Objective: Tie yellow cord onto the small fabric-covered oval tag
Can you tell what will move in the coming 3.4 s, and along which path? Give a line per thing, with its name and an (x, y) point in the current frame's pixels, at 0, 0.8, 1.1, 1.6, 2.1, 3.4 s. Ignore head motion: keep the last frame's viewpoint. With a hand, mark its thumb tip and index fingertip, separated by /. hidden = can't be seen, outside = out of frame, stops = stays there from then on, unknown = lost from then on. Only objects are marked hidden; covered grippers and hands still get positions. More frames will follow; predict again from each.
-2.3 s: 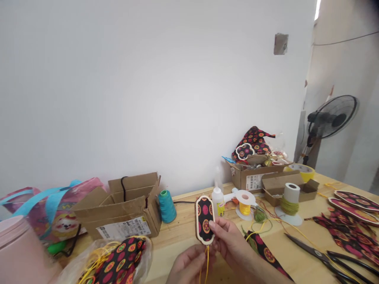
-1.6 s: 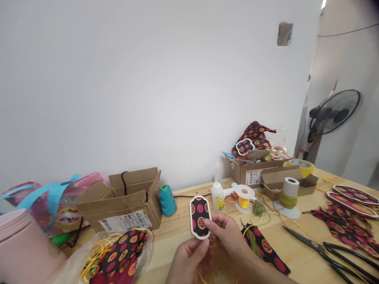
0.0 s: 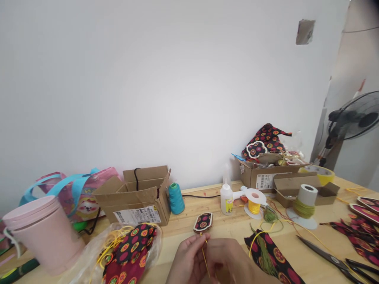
small fabric-covered oval tag: (203, 222) (202, 222) (204, 223) (209, 211) (208, 221) (205, 223)
yellow cord: (203, 245) (203, 240) (207, 240) (215, 239) (211, 238) (208, 235)
left hand: (209, 236)/(208, 237) (204, 234)/(206, 235) (211, 234)/(208, 252) (217, 238)/(214, 261) (213, 235)/(215, 244) (209, 233)/(214, 245)
right hand: (211, 275)/(216, 278) (215, 247)/(212, 249) (207, 227)/(211, 242) (214, 223)/(223, 235) (213, 221)/(214, 236) (206, 230)/(209, 240)

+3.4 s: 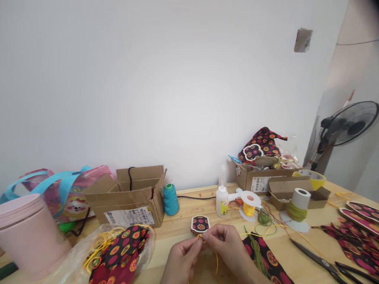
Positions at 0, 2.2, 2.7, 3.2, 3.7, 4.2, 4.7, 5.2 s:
yellow cord: (203, 237) (203, 246) (198, 243) (201, 247) (202, 242) (202, 243) (202, 239) (201, 239)
left hand: (204, 236)/(208, 248) (198, 242)/(195, 233) (202, 240)/(200, 231) (199, 248)/(199, 251) (200, 241)/(204, 243) (204, 241)/(203, 249) (202, 237)/(205, 240) (203, 234)/(206, 243)

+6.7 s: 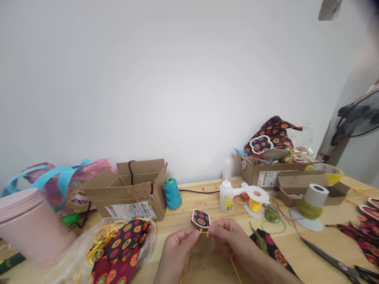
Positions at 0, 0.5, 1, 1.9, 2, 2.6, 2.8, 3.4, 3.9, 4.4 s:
yellow cord: (203, 232) (201, 234) (200, 231) (201, 231) (201, 232) (203, 237) (203, 238) (203, 240) (206, 241) (211, 238)
left hand: (201, 228)/(201, 235) (207, 234)/(207, 237) (202, 230)/(204, 235) (204, 232)/(204, 227) (205, 232)/(201, 223) (209, 236)/(201, 226) (209, 237)/(202, 227) (204, 238)/(200, 232) (205, 240)/(201, 233) (207, 240)/(212, 243)
right hand: (209, 227)/(209, 238) (206, 239)/(201, 242) (205, 232)/(205, 229) (209, 233)/(206, 238) (209, 233)/(206, 236) (205, 233)/(203, 239) (206, 234)/(206, 241) unknown

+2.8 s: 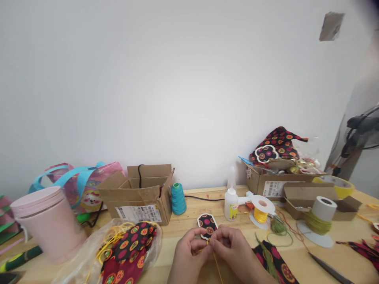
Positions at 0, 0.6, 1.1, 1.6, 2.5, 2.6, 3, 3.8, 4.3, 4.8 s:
small fabric-covered oval tag: (207, 226) (207, 229) (205, 229) (208, 226) (208, 227) (207, 228) (208, 225) (207, 225) (209, 219) (211, 214)
yellow cord: (208, 245) (208, 247) (211, 248) (217, 245) (208, 241) (208, 241) (209, 235) (209, 238) (214, 241) (211, 236)
left hand: (214, 244)/(207, 233) (209, 245)/(205, 238) (210, 247)/(205, 240) (212, 247)/(217, 250) (213, 245)/(219, 244) (213, 244)/(219, 244) (211, 238)/(212, 237) (209, 238)/(212, 242) (215, 244)/(219, 246) (212, 237)/(213, 237)

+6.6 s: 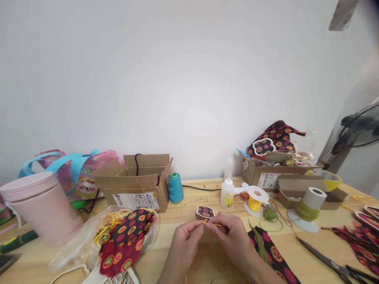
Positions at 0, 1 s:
left hand: (208, 222)/(212, 221) (213, 224)/(218, 230)
right hand: (207, 223)/(206, 229) (211, 212)/(226, 229)

